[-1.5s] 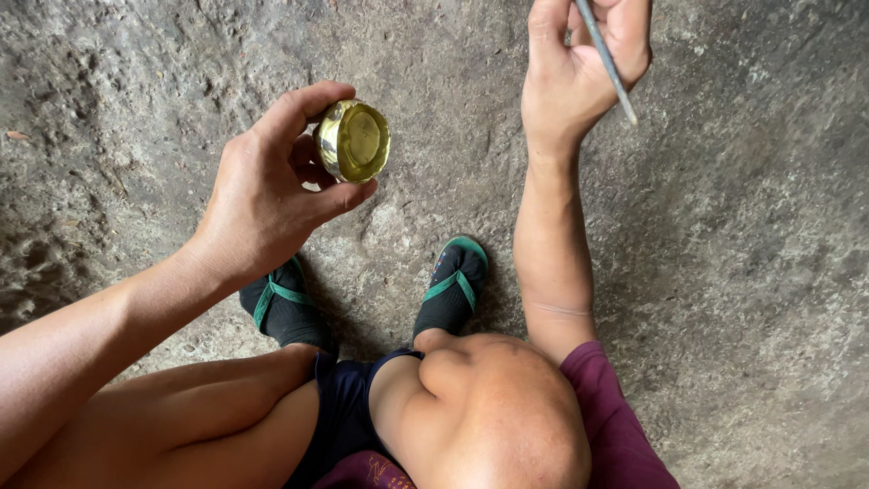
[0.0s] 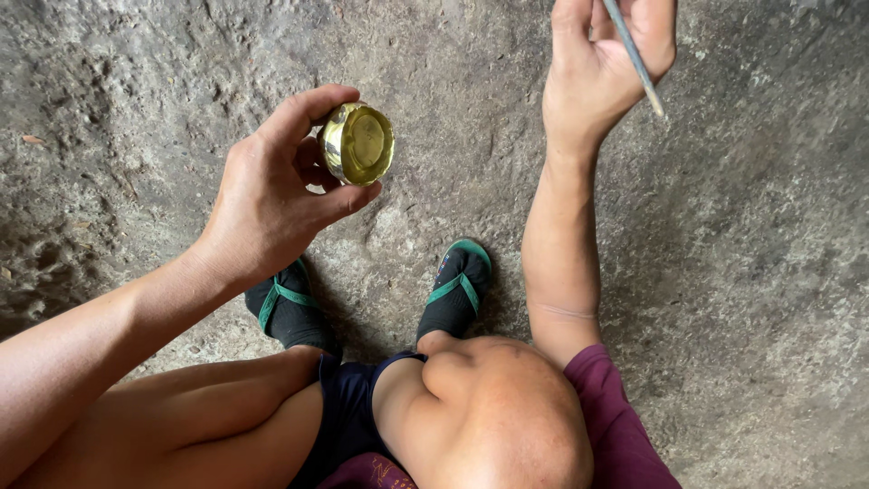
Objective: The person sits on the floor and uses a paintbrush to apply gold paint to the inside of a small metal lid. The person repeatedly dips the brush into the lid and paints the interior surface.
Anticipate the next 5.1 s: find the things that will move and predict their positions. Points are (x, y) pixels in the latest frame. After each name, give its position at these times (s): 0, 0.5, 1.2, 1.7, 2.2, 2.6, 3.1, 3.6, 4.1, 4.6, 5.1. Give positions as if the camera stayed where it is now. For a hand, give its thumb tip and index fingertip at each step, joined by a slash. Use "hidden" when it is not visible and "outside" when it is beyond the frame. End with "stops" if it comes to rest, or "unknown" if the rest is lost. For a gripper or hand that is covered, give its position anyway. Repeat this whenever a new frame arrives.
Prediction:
thin gray paintbrush: (618, 22) (611, 26) (634, 18) (610, 46) (555, 38) (538, 16) (527, 11) (556, 13) outside (543, 14) (516, 9)
right hand: outside outside outside (592, 26)/(602, 21) (544, 24)/(557, 22) outside outside outside outside outside outside

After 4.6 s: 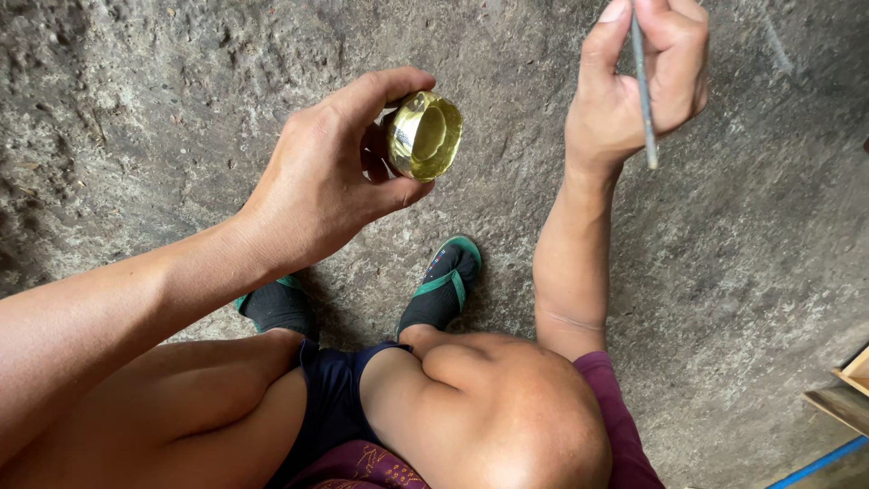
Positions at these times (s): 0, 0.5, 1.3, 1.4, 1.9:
small gold metal lid: (424, 136) (423, 137) (418, 133) (418, 121) (461, 6)
thin gray paintbrush: (638, 46) (612, 34) (674, 65) (643, 95) (629, 197)
left hand: (425, 179)/(424, 78) (423, 182)/(422, 79) (422, 181)/(420, 76) (424, 173)/(422, 63) (444, 62)/outside
right hand: outside/(637, 13) outside/(616, 2) (649, 38)/(669, 35) (632, 81)/(646, 75) (622, 192)/(630, 180)

